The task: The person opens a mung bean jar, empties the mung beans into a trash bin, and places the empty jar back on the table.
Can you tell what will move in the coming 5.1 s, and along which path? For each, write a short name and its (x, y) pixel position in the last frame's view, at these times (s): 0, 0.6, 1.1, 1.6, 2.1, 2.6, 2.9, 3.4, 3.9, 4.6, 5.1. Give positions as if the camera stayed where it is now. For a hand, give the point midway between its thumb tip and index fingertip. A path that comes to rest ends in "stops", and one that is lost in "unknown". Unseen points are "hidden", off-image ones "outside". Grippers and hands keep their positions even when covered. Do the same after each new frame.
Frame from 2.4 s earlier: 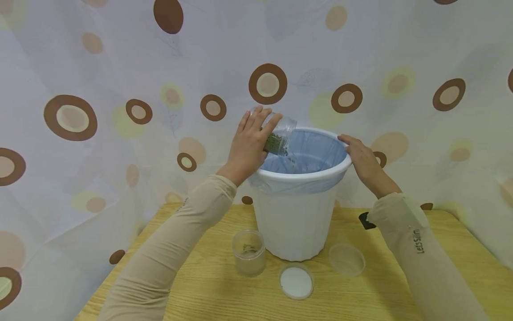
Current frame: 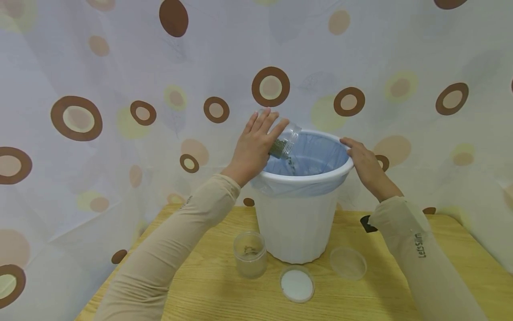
clear plastic mung bean jar: (277, 136) (279, 137) (279, 137) (280, 138) (280, 137) (280, 137) (281, 136) (282, 135) (282, 135) (278, 135) (280, 126)

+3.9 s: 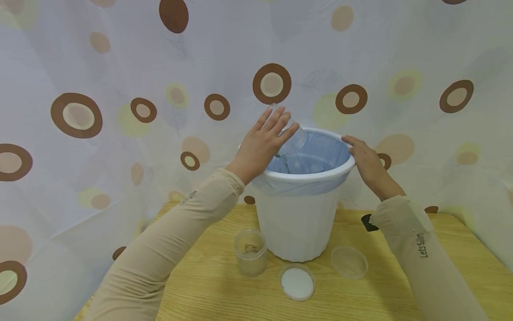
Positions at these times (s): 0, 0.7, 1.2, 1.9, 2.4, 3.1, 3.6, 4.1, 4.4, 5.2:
clear plastic mung bean jar: (283, 133) (278, 133) (281, 124) (278, 127) (278, 131) (273, 130) (272, 130) (271, 132) (272, 131) (275, 123)
left hand: (288, 133) (287, 131) (287, 121) (284, 123) (283, 125) (279, 127) (278, 129) (280, 134) (280, 133) (278, 129)

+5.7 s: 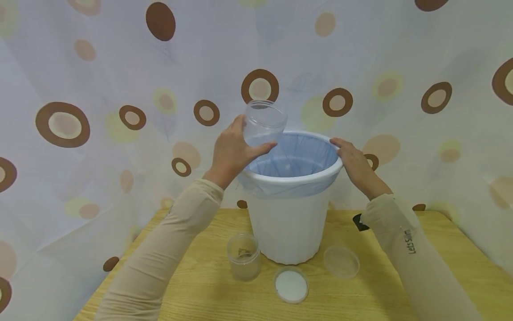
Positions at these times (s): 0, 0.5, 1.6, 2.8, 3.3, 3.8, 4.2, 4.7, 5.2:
clear plastic mung bean jar: (264, 126) (266, 125) (290, 143) (309, 168) (323, 187) (329, 198) (331, 210) (333, 220) (333, 232)
left hand: (268, 133) (273, 137) (294, 149) (309, 175) (321, 193) (327, 203) (329, 211) (331, 220) (332, 231)

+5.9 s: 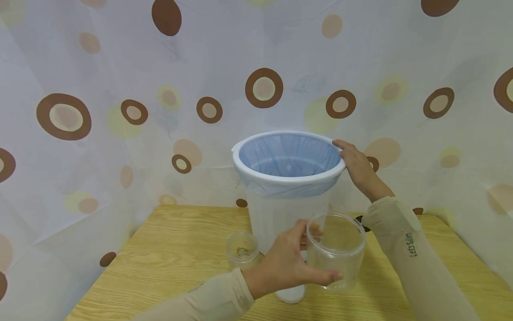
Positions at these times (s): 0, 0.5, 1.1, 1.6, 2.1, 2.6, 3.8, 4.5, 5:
clear plastic mung bean jar: (335, 251) (331, 257) (329, 263) (329, 267) (327, 272) (326, 275) (329, 280) stops
left hand: (332, 252) (330, 257) (329, 261) (329, 266) (328, 269) (328, 270) (328, 277) stops

